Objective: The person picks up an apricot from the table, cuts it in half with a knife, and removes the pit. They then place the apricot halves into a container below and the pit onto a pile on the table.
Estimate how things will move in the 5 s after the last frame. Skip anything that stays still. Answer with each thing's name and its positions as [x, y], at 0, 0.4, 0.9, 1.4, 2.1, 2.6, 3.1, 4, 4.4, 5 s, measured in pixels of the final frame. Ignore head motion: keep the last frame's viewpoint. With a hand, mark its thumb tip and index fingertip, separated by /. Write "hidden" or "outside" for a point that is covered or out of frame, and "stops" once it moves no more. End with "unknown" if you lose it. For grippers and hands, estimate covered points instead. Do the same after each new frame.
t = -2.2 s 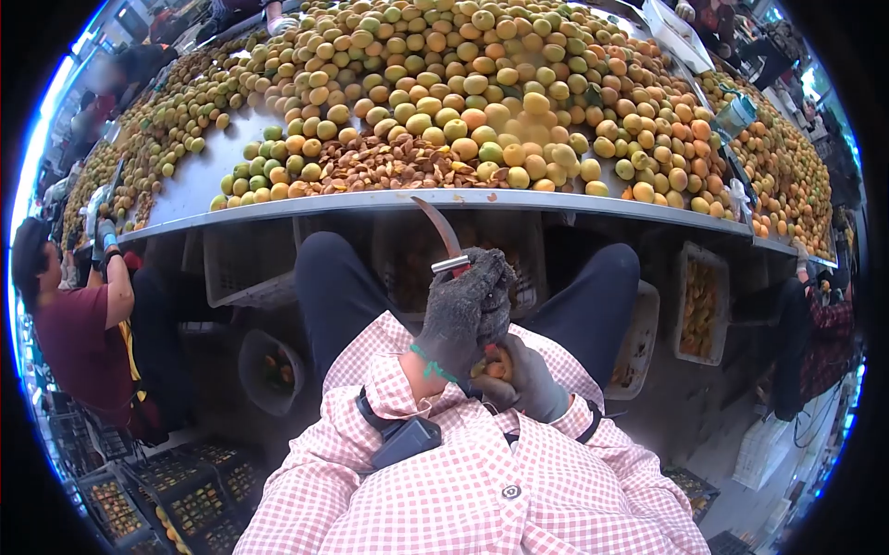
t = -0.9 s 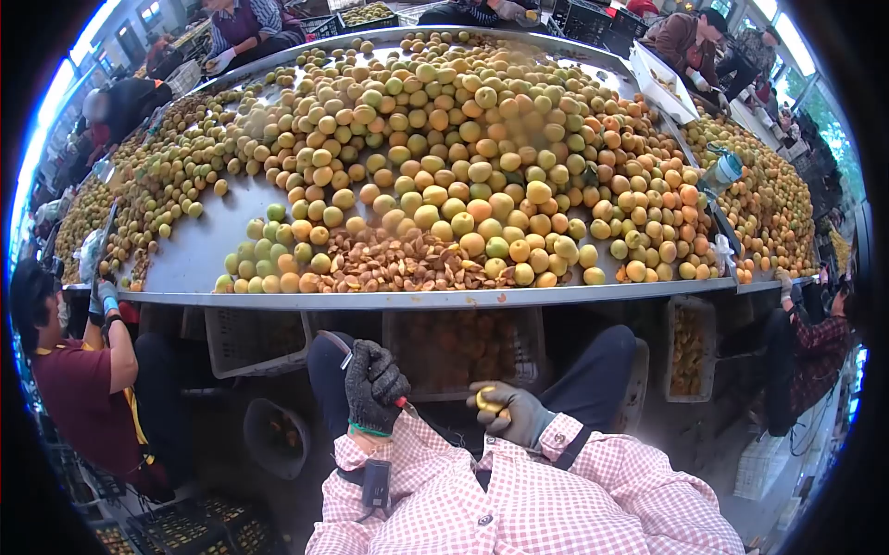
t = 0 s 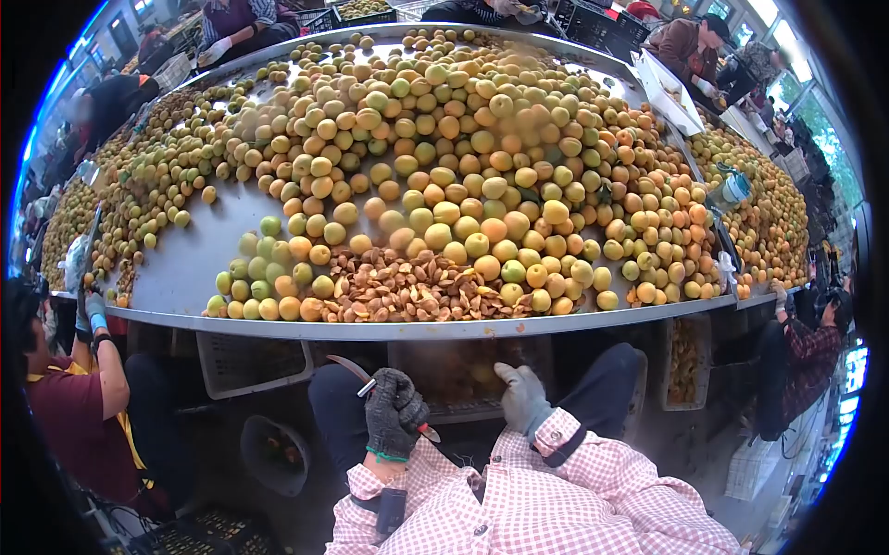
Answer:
curved knife with red handle: [374, 386] [384, 383] [393, 385] [486, 420] [536, 415] [540, 440] [533, 421] [564, 409] [554, 453] [551, 438]
orange-yellow apricot: [488, 268] [484, 265] [499, 267] [523, 331] [555, 425] [565, 437] [561, 431] [610, 413] [612, 432] [614, 438]
left hand: [385, 373]/[399, 383] [401, 370]/[411, 381] [414, 376]/[420, 381] [502, 424]/[491, 407] [527, 436]/[526, 414] [530, 460]/[530, 438] [531, 446]/[533, 411] [568, 437]/[563, 417] [568, 471]/[570, 440] [550, 446]/[558, 423]
right hand: [498, 375]/[496, 370] [489, 274]/[490, 254] [493, 294]/[502, 256] [502, 406]/[492, 400] [545, 444]/[545, 411] [556, 457]/[560, 422] [549, 450]/[556, 425] [618, 437]/[608, 395] [597, 461]/[615, 420] [621, 467]/[621, 424]

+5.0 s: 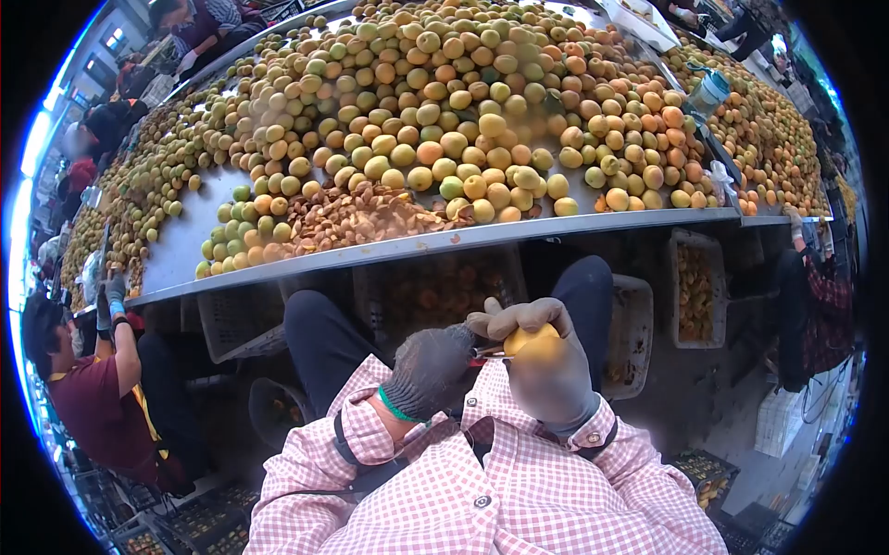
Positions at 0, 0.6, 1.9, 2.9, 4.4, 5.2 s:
curved knife with red handle: [479, 352] [481, 337] [470, 345] [478, 310] [472, 326] [424, 291]
orange-yellow apricot: [532, 343] [524, 333] [526, 326] [529, 278] [492, 341] [499, 316]
left hand: [481, 363]/[485, 334] [488, 348]/[486, 326] [473, 359]/[478, 329] [488, 328]/[480, 305] [497, 366]/[487, 296] [482, 316]/[482, 291]
right hand: [526, 377]/[528, 320] [502, 357]/[502, 310] [491, 355]/[512, 305] [561, 273]/[516, 248] [478, 343]/[478, 321] [531, 285]/[497, 301]

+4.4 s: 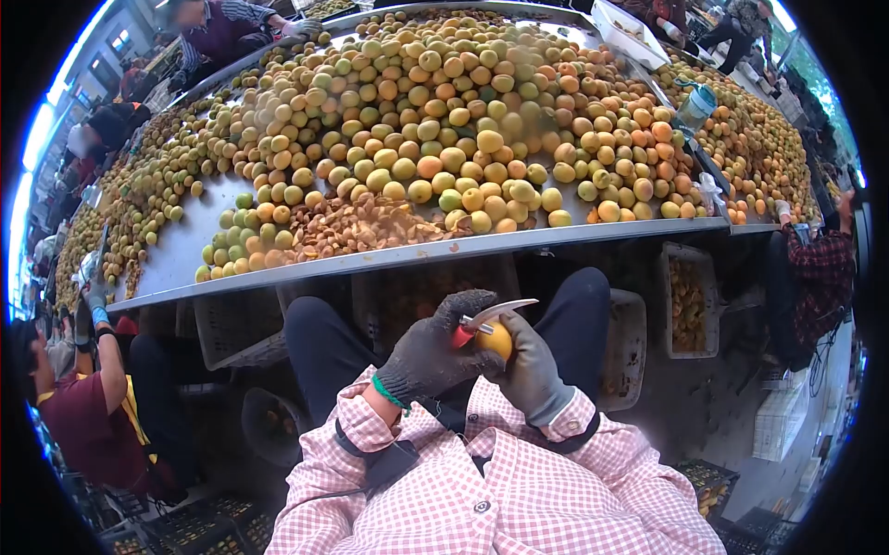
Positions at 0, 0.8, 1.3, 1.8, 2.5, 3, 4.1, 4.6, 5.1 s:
curved knife with red handle: [472, 325] [426, 291] [405, 297] [379, 298] [383, 299] [395, 311] [425, 304] [397, 298] [413, 311]
orange-yellow apricot: [492, 340] [498, 315] [439, 317] [457, 369] [486, 353] [477, 390] [485, 380] [477, 374] [483, 370]
left hand: [497, 363]/[487, 296] [482, 315]/[481, 293] [411, 303]/[447, 296] [415, 337]/[440, 312] [403, 286]/[424, 302] [434, 314]/[452, 306] [466, 323]/[488, 309] [441, 310]/[460, 310] [450, 314]/[465, 311]
right hand: [478, 342]/[478, 322] [529, 285]/[496, 300] [460, 315]/[449, 297] [456, 363]/[435, 363] [465, 360]/[469, 343] [459, 397]/[447, 381] [465, 391]/[461, 370] [456, 385]/[464, 358] [459, 379]/[458, 359]

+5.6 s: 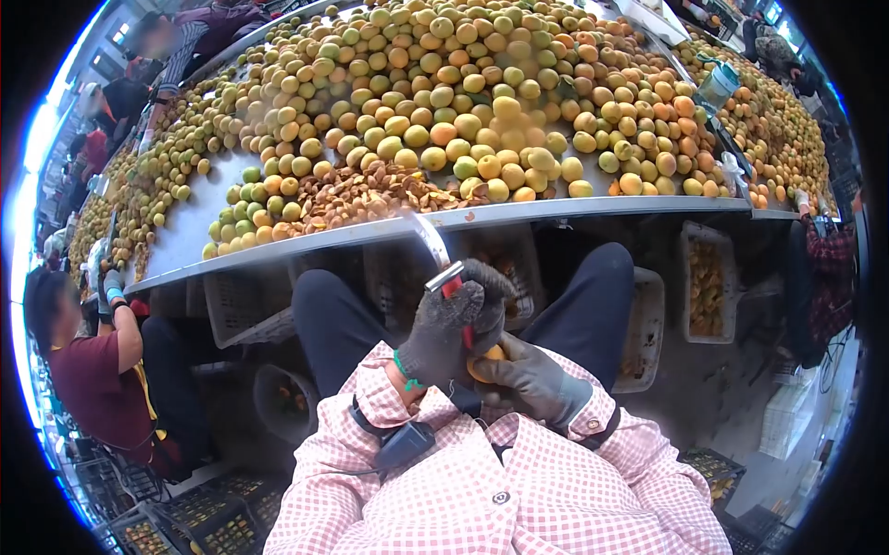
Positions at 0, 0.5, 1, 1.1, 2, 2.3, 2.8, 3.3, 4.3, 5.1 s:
curved knife with red handle: [446, 273] [406, 270] [407, 260] [410, 257] [407, 256] [405, 246] [309, 274] [319, 280] hidden [494, 339]
orange-yellow apricot: [488, 361] [492, 342] [487, 347] [487, 351] [490, 348] [493, 319] [503, 265] hidden hidden hidden
yellow apricot with red blush: [506, 108] [506, 108] [506, 108] [506, 108] [506, 108] [506, 108] [506, 108] [506, 108] [448, 290] [539, 350]
left hand: [471, 286]/[497, 288] [434, 267]/[455, 271] [442, 250]/[460, 263] [450, 244]/[467, 260] [446, 241]/[463, 257] [431, 223]/[450, 238] [328, 257]/[343, 268] [339, 268]/[346, 278] [445, 313]/[438, 293] [493, 356]/[489, 339]
right hand: [475, 362]/[465, 347] [475, 352]/[470, 332] [466, 363]/[482, 314] [464, 368]/[481, 318] [463, 369]/[479, 316] [497, 314]/[490, 301] [512, 255]/[498, 258] [438, 163]/[440, 142] [426, 293]/[428, 273] [509, 381]/[521, 329]

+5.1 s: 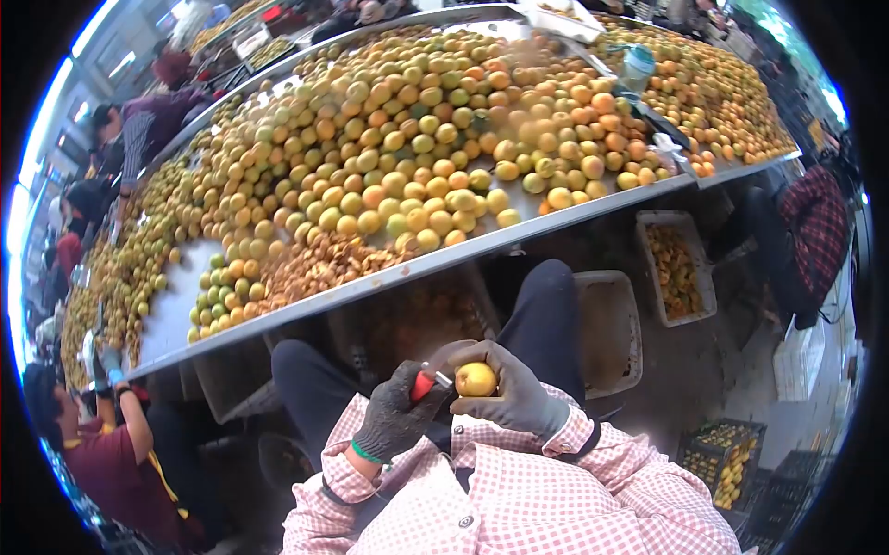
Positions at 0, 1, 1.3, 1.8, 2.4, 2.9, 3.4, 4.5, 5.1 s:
curved knife with red handle: [436, 377] [420, 380] [378, 359] [415, 398] [420, 382] [431, 383] [425, 375] [431, 361] [431, 362]
yellow apricot with red blush: [475, 380] [447, 383] [461, 349] [442, 368] [431, 364] [471, 326] [458, 346] [445, 343] [449, 325]
left hand: [439, 392]/[431, 378] [437, 404]/[424, 376] [394, 375]/[387, 342] [424, 411]/[424, 386] [433, 394]/[425, 375] [443, 398]/[439, 383] [444, 387]/[436, 375] [436, 374]/[430, 353] [432, 375]/[427, 362]
right hand: [452, 412]/[453, 365] [434, 402]/[431, 373] [448, 377]/[446, 329] [421, 404]/[429, 347] [414, 387]/[420, 351] [461, 339]/[458, 304] [441, 374]/[444, 326] [424, 374]/[429, 325] [472, 310]/[432, 308]

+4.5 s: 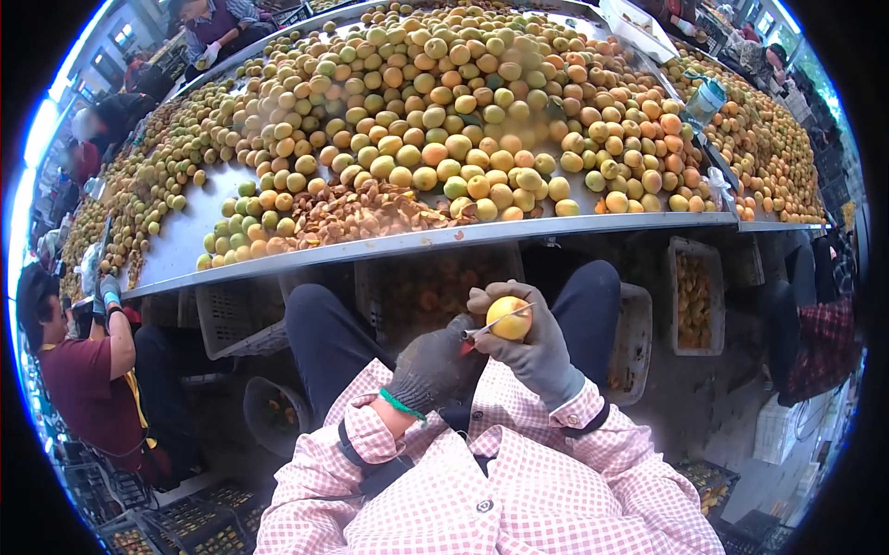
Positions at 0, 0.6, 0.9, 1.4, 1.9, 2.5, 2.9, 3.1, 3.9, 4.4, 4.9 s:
curved knife with red handle: [476, 334] [472, 336] [443, 333] [473, 333] [481, 366] [472, 331] [470, 330] [452, 308] [377, 291] [357, 322] [382, 311]
yellow apricot with red blush: [508, 318] [514, 300] [516, 305] [500, 338] [501, 357] [493, 336] [503, 328] [480, 331] [495, 332] [476, 356] [456, 380]
left hand: [479, 349]/[476, 326] [471, 350]/[467, 335] [463, 346]/[455, 330] [503, 370]/[478, 307] [508, 388]/[512, 329] [512, 357]/[501, 296] [513, 344]/[508, 300] [500, 332]/[497, 298] [404, 297]/[398, 271] [365, 302]/[392, 273] [382, 283]/[399, 267]
right hand: [480, 347]/[493, 295] [545, 289]/[496, 279] [536, 284]/[509, 284] [516, 298]/[490, 316] [469, 355]/[487, 327] [492, 317]/[496, 297] [528, 310]/[506, 313] [487, 324]/[488, 329] [491, 310]/[482, 309] [432, 368]/[428, 373] [456, 354]/[443, 363]

